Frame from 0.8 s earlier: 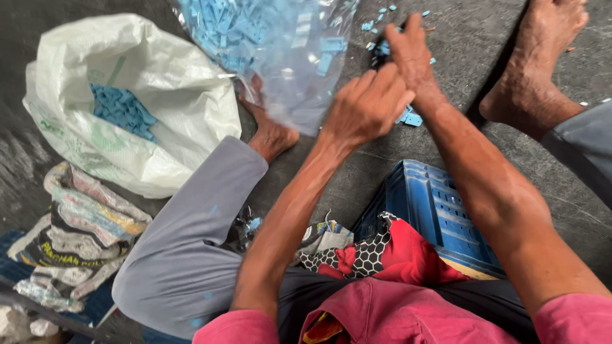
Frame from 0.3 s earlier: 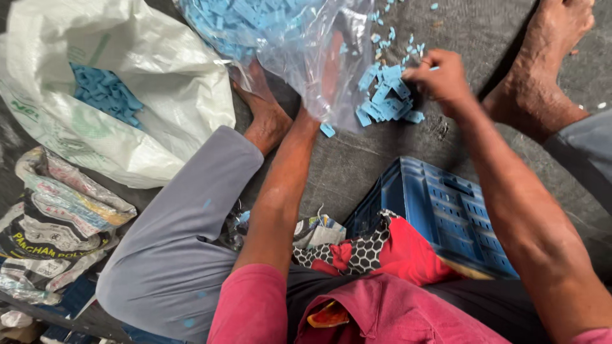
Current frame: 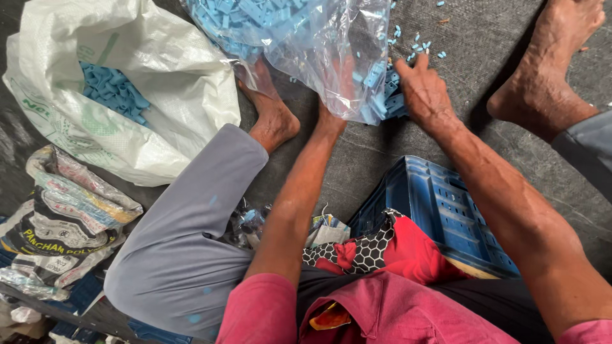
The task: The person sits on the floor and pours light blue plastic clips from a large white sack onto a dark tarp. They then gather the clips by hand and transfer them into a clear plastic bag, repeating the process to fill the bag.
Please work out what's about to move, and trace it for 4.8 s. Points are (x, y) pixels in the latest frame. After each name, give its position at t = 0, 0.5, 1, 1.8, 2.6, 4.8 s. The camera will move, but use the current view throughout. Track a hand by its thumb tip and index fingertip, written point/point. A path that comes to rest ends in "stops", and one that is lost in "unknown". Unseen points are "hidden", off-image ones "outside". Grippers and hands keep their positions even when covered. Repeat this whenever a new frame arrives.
handful of light blue plastic clips: (384, 92) (395, 94) (389, 93) (448, 88) outside hidden
left hand: (366, 75)/(352, 54) (363, 91)/(355, 79) (368, 106)/(363, 95) (408, 78)/(400, 68) (337, 16)/(336, 4) unknown
right hand: (405, 82)/(402, 69) (415, 100)/(402, 83) (408, 112)/(383, 94) (433, 66)/(417, 63) (455, 29)/(418, 26) (393, 72)/(402, 59)

